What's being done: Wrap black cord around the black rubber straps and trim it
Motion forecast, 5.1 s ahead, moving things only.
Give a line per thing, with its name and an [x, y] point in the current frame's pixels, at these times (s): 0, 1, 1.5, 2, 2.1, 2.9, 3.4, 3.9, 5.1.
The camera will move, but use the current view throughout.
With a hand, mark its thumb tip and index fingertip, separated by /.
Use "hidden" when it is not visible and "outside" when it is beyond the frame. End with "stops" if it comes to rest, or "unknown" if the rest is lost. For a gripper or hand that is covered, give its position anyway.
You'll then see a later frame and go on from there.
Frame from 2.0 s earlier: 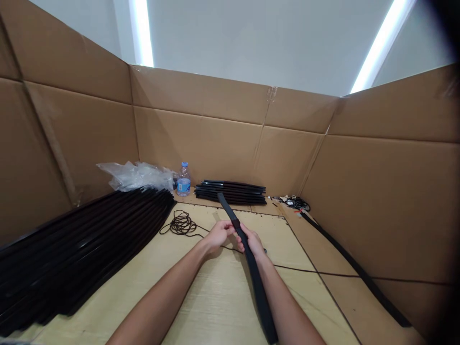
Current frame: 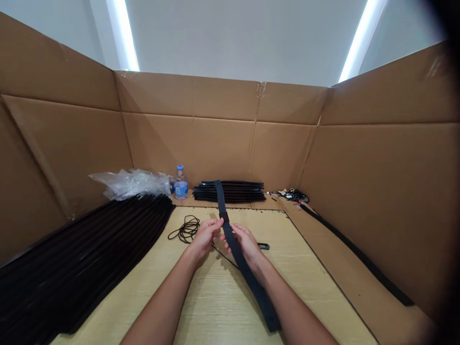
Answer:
black cord: [189, 230] [192, 233] [193, 235] [193, 235] [193, 235] [194, 239] [195, 240] [198, 246] [207, 261]
right hand: [229, 223]/[226, 230] [224, 235]/[227, 231] [232, 222]/[226, 232] [234, 224]/[230, 228] [232, 226]/[229, 226] [226, 229]/[229, 235] [232, 223]/[227, 232] [224, 234]/[225, 232] [233, 227]/[229, 227]

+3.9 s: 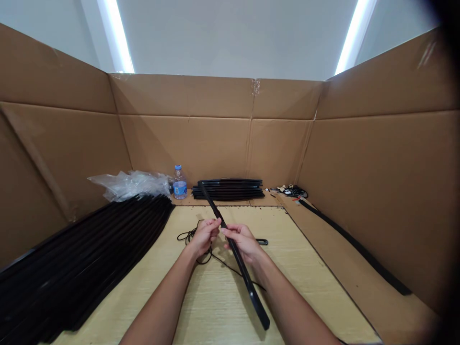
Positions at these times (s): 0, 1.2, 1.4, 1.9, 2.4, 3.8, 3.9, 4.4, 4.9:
black cord: [196, 242] [206, 258] [206, 258] [207, 257] [207, 257] [210, 257] stops
right hand: [221, 230]/[222, 228] [230, 223]/[227, 224] [226, 228]/[225, 223] [221, 229]/[220, 222] unknown

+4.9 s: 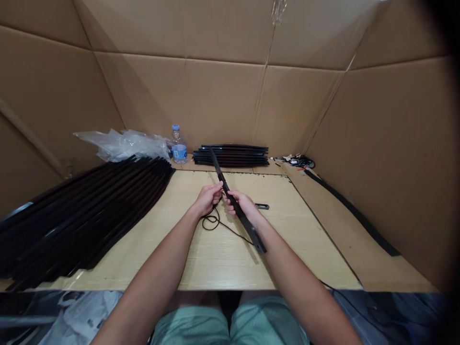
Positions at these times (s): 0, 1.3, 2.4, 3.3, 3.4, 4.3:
left hand: [224, 184]/[222, 192] [221, 184]/[214, 194] [217, 182]/[214, 192] [215, 182]/[209, 191] [216, 183]/[211, 192] [218, 184]/[212, 193]

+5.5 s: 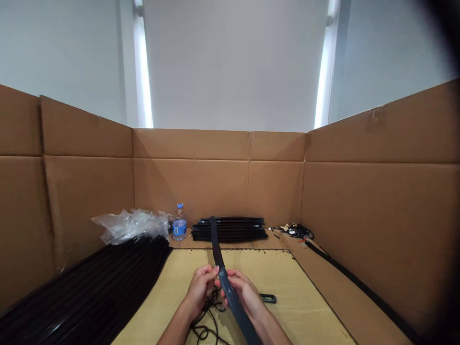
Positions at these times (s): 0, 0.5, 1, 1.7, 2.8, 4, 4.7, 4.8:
black rubber strap: [227, 287] [229, 288] [228, 289] [230, 287] [233, 290] [237, 286] [229, 275] [230, 279]
black cord: [204, 331] [206, 331] [205, 332] [207, 334] [216, 340] [216, 338] stops
left hand: [220, 267]/[213, 277] [222, 270]/[215, 280] [222, 267]/[219, 279] [223, 272]/[216, 279] [228, 266]/[227, 282] [229, 265]/[224, 282] [225, 268]/[217, 278] [225, 267]/[217, 278]
right hand: [226, 274]/[227, 276] [222, 287]/[227, 278] [226, 278]/[225, 279] [222, 298]/[225, 278] [222, 286]/[232, 284] [232, 275]/[235, 280] [227, 284]/[225, 271] [229, 278]/[226, 268]

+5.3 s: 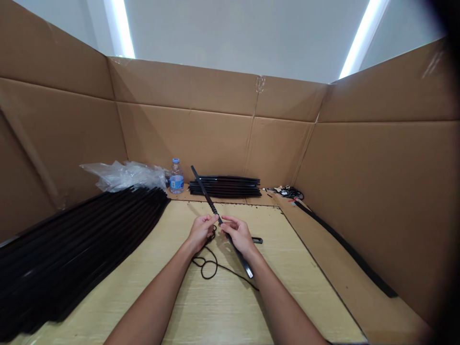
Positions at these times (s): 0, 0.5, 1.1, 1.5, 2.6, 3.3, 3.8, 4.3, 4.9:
right hand: [219, 225]/[219, 217] [222, 221]/[221, 216] [215, 234]/[218, 227] [221, 222]/[220, 221] [217, 229]/[216, 219] [218, 223]/[220, 219] [214, 234]/[219, 224] [217, 229]/[218, 219] [220, 225]/[220, 222]

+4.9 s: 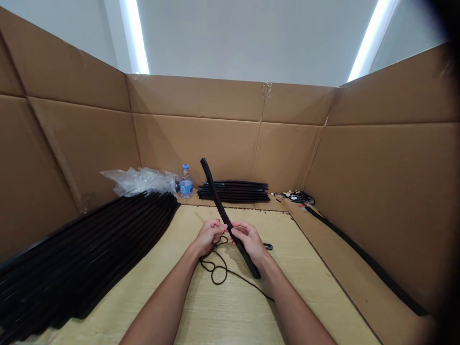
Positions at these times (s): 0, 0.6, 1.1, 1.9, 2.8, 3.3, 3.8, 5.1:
black rubber strap: [229, 225] [232, 227] [236, 227] [241, 233] [242, 236] [242, 233] [240, 233] [237, 236]
left hand: [227, 226]/[219, 229] [231, 226]/[227, 230] [233, 223]/[228, 231] [237, 225]/[232, 233] [236, 224]/[231, 231] [237, 221]/[231, 230] [234, 219]/[229, 228] [231, 225]/[227, 231]
right hand: [229, 230]/[229, 226] [232, 225]/[233, 230] [236, 221]/[234, 231] [237, 224]/[233, 235] [237, 222]/[235, 241] [237, 217]/[237, 236] [238, 216]/[234, 237] [235, 221]/[231, 234]

